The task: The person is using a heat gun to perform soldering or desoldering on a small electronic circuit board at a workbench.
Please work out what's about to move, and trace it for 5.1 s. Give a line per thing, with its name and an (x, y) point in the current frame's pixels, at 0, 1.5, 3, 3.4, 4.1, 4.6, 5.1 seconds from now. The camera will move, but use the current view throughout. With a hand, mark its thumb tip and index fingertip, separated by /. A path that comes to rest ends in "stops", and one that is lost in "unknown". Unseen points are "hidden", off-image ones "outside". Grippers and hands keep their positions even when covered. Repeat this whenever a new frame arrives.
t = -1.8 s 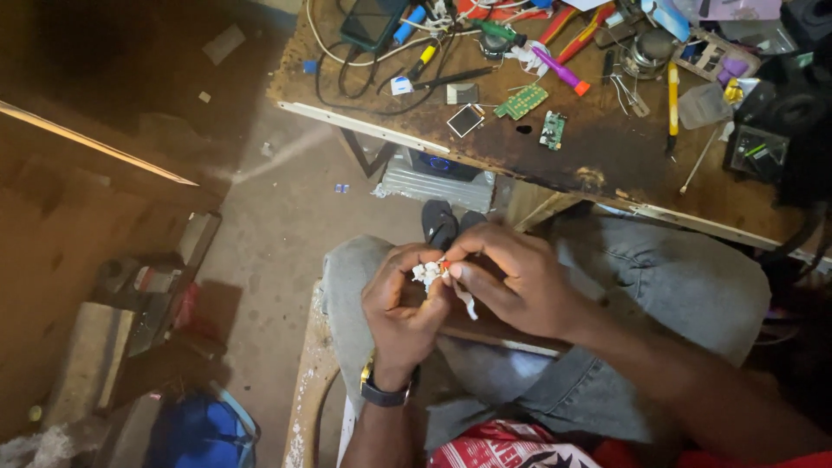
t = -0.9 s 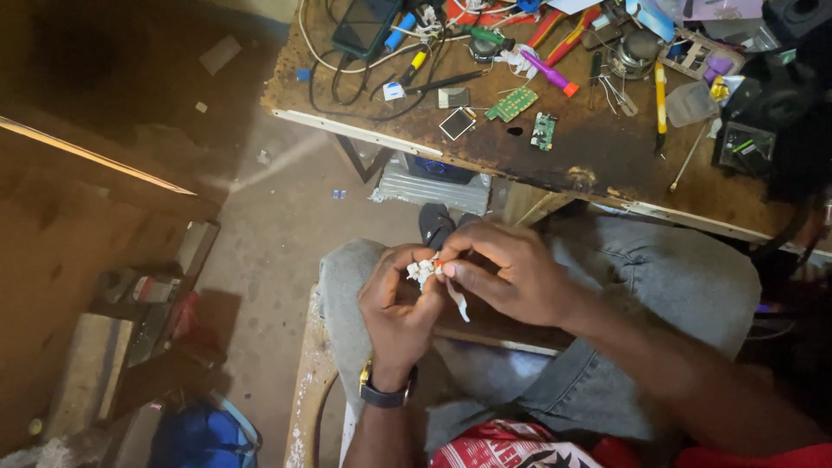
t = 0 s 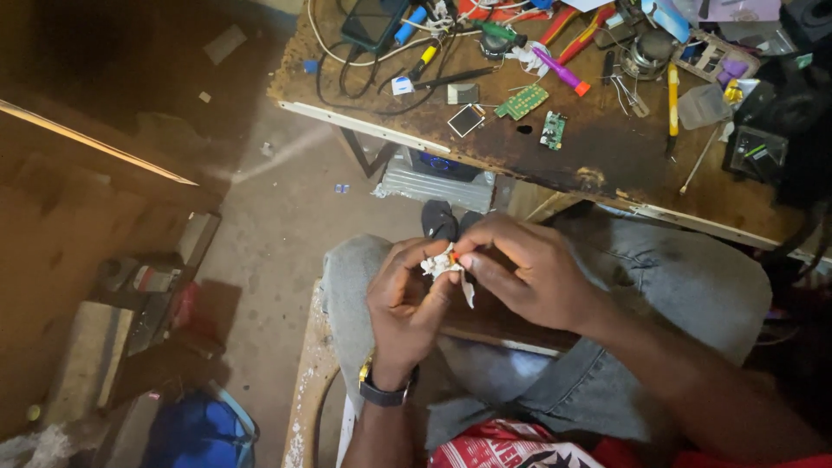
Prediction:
crumpled white tissue: (441, 265) (594, 169) (623, 31) stops
small red-button switch component: (454, 257) (730, 168) (555, 93) (530, 107) (373, 229) (455, 186) (468, 171)
left hand: (455, 268)/(439, 242) (579, 182)/(574, 188) (539, 91)/(544, 78) (519, 115)/(514, 102) (356, 264)/(350, 228) (449, 200)/(447, 175) (466, 182)/(452, 160)
right hand: (464, 255)/(460, 246) (744, 138)/(751, 123) (560, 125)/(577, 75) (544, 111)/(526, 104) (379, 211)/(373, 202) (474, 180)/(454, 163) (489, 168)/(485, 157)

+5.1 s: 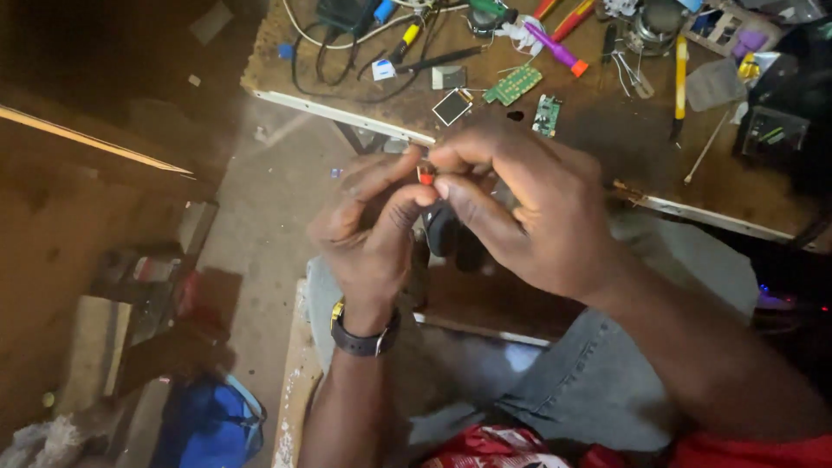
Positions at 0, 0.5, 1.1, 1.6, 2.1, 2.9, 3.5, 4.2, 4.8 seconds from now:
small red-button switch component: (426, 175) (420, 195) (424, 204) (417, 211) (413, 214) (412, 197) (392, 163) (397, 167) (402, 170)
left hand: (429, 186)/(413, 161) (411, 209)/(402, 189) (418, 219)/(407, 194) (400, 213)/(402, 198) (394, 198)/(398, 198) (409, 204)/(403, 186) (382, 173)/(379, 152) (383, 172)/(388, 162) (385, 178)/(390, 163)
right hand: (443, 176)/(439, 164) (430, 201)/(433, 183) (441, 216)/(425, 184) (428, 218)/(423, 194) (421, 216)/(414, 196) (420, 210)/(417, 181) (409, 161)/(390, 149) (417, 173)/(416, 149) (405, 181)/(389, 154)

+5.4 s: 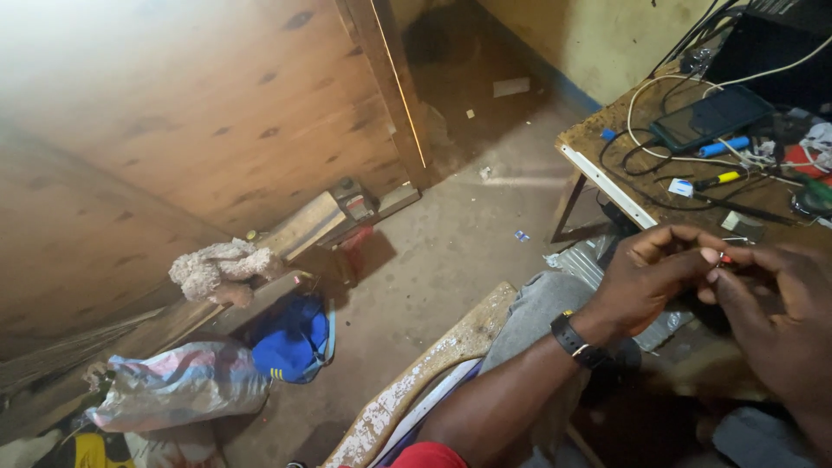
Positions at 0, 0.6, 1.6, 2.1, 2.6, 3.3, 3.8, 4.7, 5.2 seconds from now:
small red-button switch component: (724, 259) (731, 269) (749, 285) (750, 281) (751, 282) (750, 283) (758, 283) (759, 294) (764, 297)
left hand: (714, 256)/(720, 246) (714, 274)/(717, 262) (736, 270)/(745, 270) (734, 271)/(735, 271) (734, 274)/(729, 274) (729, 273)/(733, 272) (740, 283)/(750, 274) (737, 299)/(739, 283) (743, 298)/(754, 290)
right hand: (723, 273)/(740, 249) (741, 279)/(751, 266) (736, 291)/(767, 272) (767, 285)/(771, 271) (775, 287)/(767, 272) (764, 291)/(777, 272) (771, 292)/(790, 272) (783, 306)/(792, 285) (786, 310)/(795, 291)

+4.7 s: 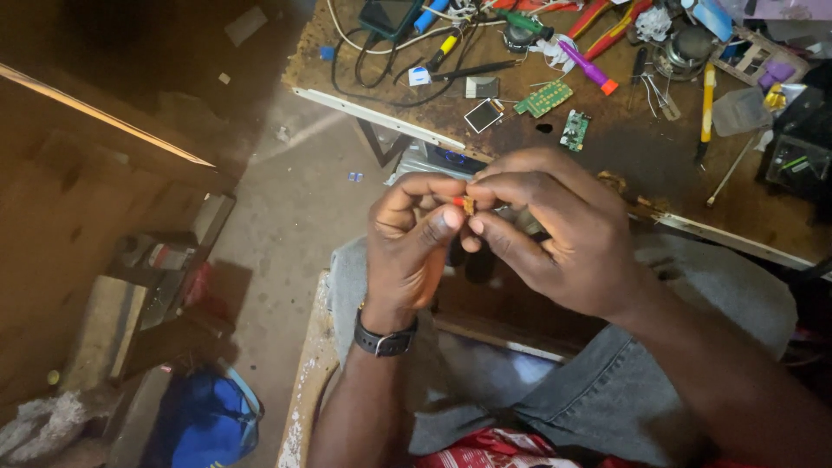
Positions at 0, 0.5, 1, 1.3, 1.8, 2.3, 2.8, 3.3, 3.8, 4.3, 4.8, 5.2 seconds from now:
small red-button switch component: (465, 204) (467, 208) (465, 212) (465, 212) (470, 216) (470, 213) (471, 214) (465, 219) (472, 213) (475, 205) (478, 208) (485, 204)
left hand: (455, 215)/(456, 191) (456, 216)/(467, 194) (452, 219)/(458, 201) (453, 218)/(459, 198) (443, 214)/(461, 200) (453, 216)/(464, 207) (458, 213)/(470, 199) (442, 210)/(469, 205) (459, 213)/(460, 203) (463, 216)/(457, 206) (469, 222)/(454, 190) (471, 218)/(464, 183)
right hand: (480, 214)/(476, 187) (481, 221)/(478, 196) (480, 221)/(476, 195) (478, 223)/(475, 195) (482, 224)/(478, 198) (479, 220)/(474, 191) (484, 215)/(472, 190) (477, 223)/(467, 207) (490, 213)/(488, 195) (477, 221)/(490, 199) (485, 218)/(481, 187) (493, 212)/(489, 185)

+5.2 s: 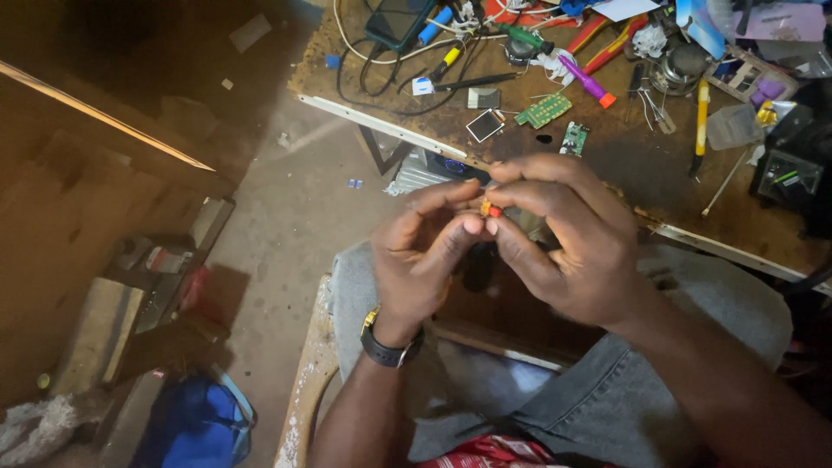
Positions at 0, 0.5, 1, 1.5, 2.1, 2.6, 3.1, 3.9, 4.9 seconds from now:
small red-button switch component: (490, 209) (482, 210) (487, 213) (489, 212) (481, 201) (509, 204) (512, 212) (530, 219) (630, 136)
left hand: (475, 223)/(469, 189) (468, 221)/(465, 195) (477, 230)/(470, 197) (482, 228)/(478, 199) (482, 208)/(479, 194) (508, 211)/(504, 195) (509, 220)/(506, 200) (521, 223)/(521, 201) (566, 138)/(561, 134)
right hand: (499, 217)/(495, 191) (498, 216)/(488, 188) (501, 220)/(495, 193) (502, 220)/(498, 199) (493, 208)/(489, 193) (521, 208)/(509, 194) (515, 218)/(522, 203) (552, 212)/(536, 208) (654, 153)/(649, 144)

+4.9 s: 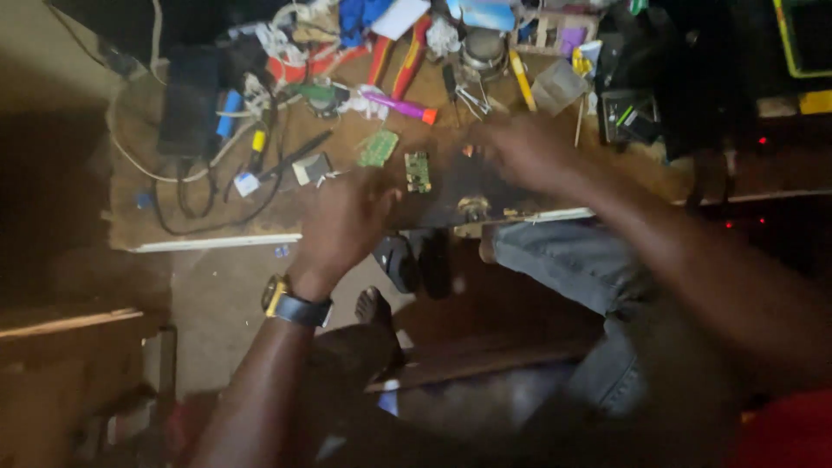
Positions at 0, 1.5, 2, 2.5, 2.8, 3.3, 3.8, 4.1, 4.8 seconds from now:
small dark green circuit board with components: (417, 172) (421, 173) (422, 172) (421, 173) (423, 172) (427, 173) (438, 170) (443, 168) (457, 164)
left hand: (399, 191)/(395, 186) (422, 188)/(411, 179) (412, 194)/(404, 185) (389, 179)/(385, 177) (395, 177)/(400, 172) (413, 189)/(417, 166) (435, 181)/(441, 160) (430, 179)/(438, 171) (434, 173)/(444, 155)

